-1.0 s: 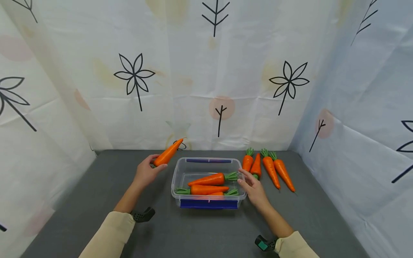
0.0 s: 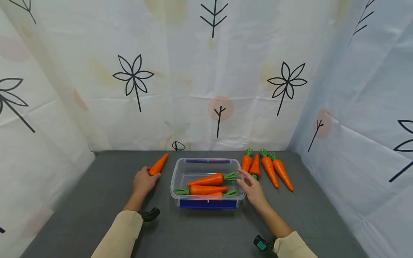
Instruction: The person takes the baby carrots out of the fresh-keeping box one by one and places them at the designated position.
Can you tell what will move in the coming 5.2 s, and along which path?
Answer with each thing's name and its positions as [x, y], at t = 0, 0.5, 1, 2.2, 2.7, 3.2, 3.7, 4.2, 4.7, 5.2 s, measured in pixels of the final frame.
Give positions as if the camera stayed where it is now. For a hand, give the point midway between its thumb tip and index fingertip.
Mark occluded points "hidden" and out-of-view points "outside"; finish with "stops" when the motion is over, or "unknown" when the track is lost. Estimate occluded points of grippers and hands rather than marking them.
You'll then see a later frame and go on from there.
orange carrot with green top: [211, 180] [211, 180] [211, 180] [211, 180] [212, 179] [213, 175] [209, 172] [195, 162] [177, 157] [158, 155]
left hand: [152, 172] [152, 172] [153, 163] [203, 174] [206, 180] [209, 179] [204, 176] [190, 168] [174, 162] [154, 159]

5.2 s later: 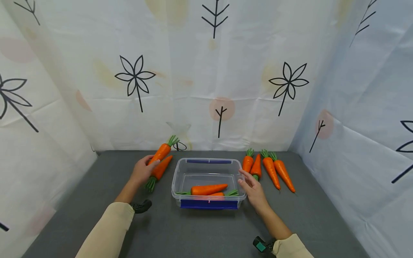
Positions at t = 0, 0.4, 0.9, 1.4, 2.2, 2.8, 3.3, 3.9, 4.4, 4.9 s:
orange carrot with green top: [159, 155] [151, 159] [149, 165] stops
left hand: [156, 159] [145, 164] [142, 170] [144, 174] [141, 167] [166, 156] [193, 160] [204, 178] [203, 187] [202, 191]

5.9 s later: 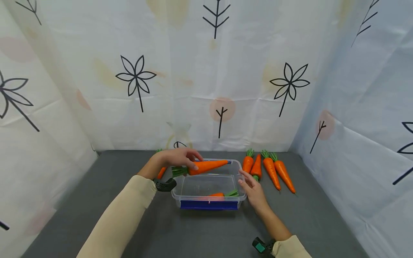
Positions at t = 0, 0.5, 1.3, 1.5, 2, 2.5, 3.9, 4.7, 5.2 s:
orange carrot with green top: [202, 167] [187, 154] [159, 150] [152, 152] [140, 162] [138, 170] [138, 173] stops
left hand: [199, 166] [183, 154] [154, 151] [147, 152] [133, 164] [131, 173] [131, 175] [127, 169] [145, 160]

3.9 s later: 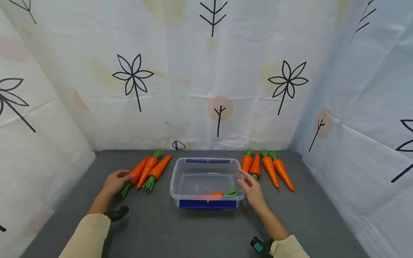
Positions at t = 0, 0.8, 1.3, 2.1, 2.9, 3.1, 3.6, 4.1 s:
orange carrot with green top: [212, 196] [212, 196] [212, 196] [212, 196] [212, 196] [212, 196] [212, 192] [209, 184]
left hand: [130, 175] [125, 169] [143, 160] [195, 171] [210, 191] [212, 193] [213, 194] [205, 188]

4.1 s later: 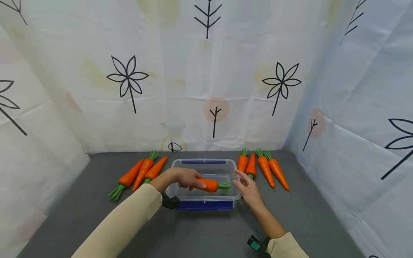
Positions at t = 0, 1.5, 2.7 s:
orange carrot with green top: [205, 185] [131, 157] [123, 172]
left hand: [202, 189] [129, 161] [115, 176]

